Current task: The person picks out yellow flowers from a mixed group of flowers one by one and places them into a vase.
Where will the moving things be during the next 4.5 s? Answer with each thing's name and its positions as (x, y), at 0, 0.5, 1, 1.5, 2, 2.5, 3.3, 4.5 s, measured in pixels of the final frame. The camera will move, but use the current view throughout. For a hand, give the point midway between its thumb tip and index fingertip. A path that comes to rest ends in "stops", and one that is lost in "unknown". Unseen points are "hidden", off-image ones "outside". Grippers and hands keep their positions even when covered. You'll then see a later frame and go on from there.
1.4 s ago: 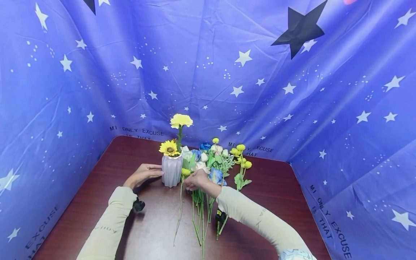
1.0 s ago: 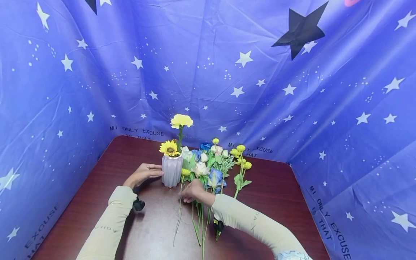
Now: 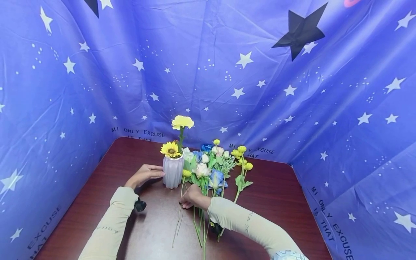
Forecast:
single-bloom yellow poppy: (183, 186) (183, 184) (184, 182) (187, 172) (193, 168) (198, 160) (213, 129) (201, 119)
right hand: (185, 203) (186, 202) (187, 198) (191, 189) (196, 182) (202, 174) (212, 143) (200, 133)

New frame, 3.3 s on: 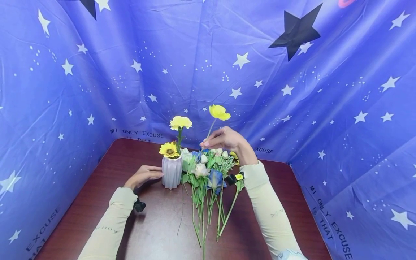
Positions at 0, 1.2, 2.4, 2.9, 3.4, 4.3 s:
single-bloom yellow poppy: (211, 129) (199, 119) (191, 128) (191, 126) (187, 132) (186, 138)
right hand: (210, 143) (198, 133) (191, 142) (191, 139) (189, 145) (187, 152)

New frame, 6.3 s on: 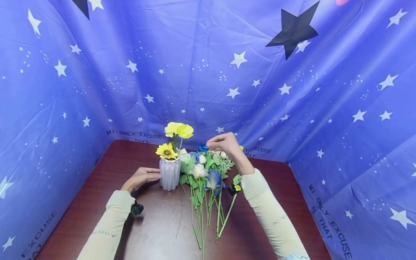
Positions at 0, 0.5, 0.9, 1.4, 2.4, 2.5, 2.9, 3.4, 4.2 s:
right hand: (212, 144) (229, 154) (231, 170) (229, 188) (225, 197) (225, 197) (225, 194) (225, 191) (225, 183)

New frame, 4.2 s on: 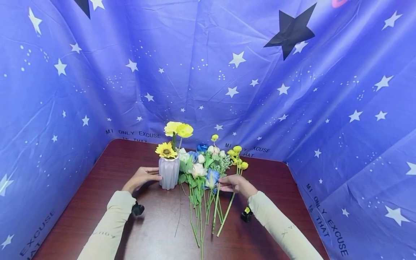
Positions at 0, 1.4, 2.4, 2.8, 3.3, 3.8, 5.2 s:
tall two-bloom yellow poppy: (219, 180) (223, 171) (226, 161) (224, 147) (224, 126) (223, 111) (212, 104)
right hand: (224, 182) (226, 180) (232, 175) (228, 160) (226, 138) (222, 125) (206, 119)

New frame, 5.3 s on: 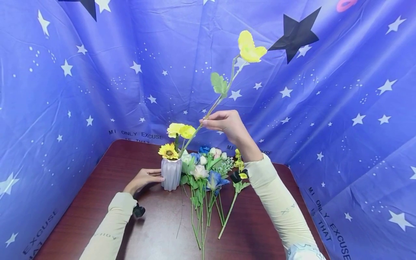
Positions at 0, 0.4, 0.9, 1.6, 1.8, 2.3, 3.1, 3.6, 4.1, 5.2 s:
tall two-bloom yellow poppy: (213, 106) (209, 111) (201, 113) (195, 121) (193, 124) (190, 129) stops
right hand: (207, 122) (204, 126) (198, 128) (193, 138) (192, 140) (189, 145) (187, 143) (190, 138) stops

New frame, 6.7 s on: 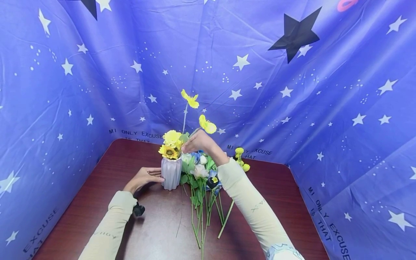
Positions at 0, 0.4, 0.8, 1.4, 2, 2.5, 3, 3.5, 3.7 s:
right hand: (188, 150) (187, 152) (188, 152) (192, 150) (215, 147) (229, 160) (238, 180) (239, 192) (240, 194)

